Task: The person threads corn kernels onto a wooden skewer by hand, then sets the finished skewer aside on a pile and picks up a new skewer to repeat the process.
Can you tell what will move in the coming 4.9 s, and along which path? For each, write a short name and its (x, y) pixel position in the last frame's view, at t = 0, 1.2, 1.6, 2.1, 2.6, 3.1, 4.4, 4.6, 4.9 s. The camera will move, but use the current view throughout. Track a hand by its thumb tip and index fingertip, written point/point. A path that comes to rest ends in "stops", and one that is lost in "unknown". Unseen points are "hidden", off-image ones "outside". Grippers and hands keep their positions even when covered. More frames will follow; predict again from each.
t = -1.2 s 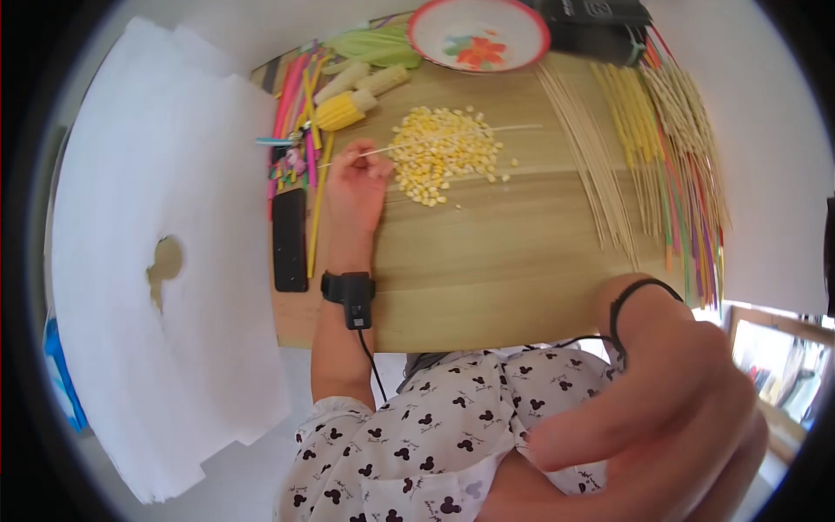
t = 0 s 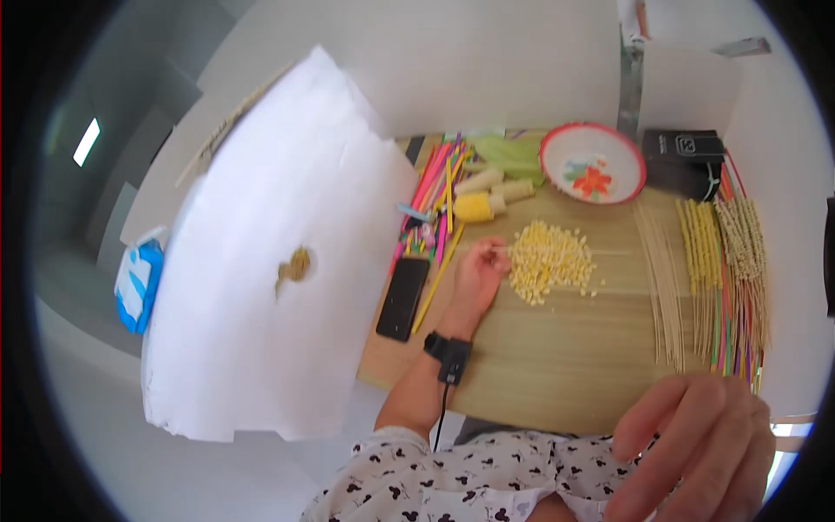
thin wooden skewer: (543, 258) (544, 252) (541, 255) (547, 257) (563, 274) (556, 272) (567, 247) (598, 242) (627, 265)
left hand: (488, 246)/(498, 244) (491, 245)/(501, 244) (491, 249)/(499, 248) (490, 248)/(499, 246) (506, 258)/(514, 258) (510, 263)/(518, 261) (514, 231)/(533, 245) (505, 226)/(523, 238) (469, 210)/(486, 213)
right hand: outside (743, 474)/(723, 431) unknown

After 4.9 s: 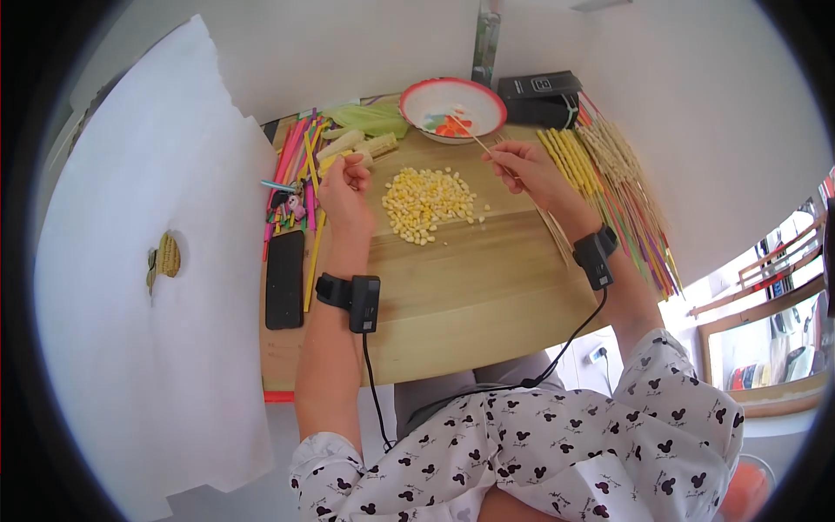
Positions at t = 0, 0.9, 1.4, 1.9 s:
thin wooden skewer: (511, 176) (527, 205) (525, 209) (518, 217)
left hand: (340, 159)/(359, 158) (493, 231)/(507, 216) (452, 207)/(460, 202) (443, 212)/(446, 204)
right hand: (493, 154)/(486, 161) (509, 193)/(509, 191) (509, 197)/(509, 197) (499, 201)/(500, 200)

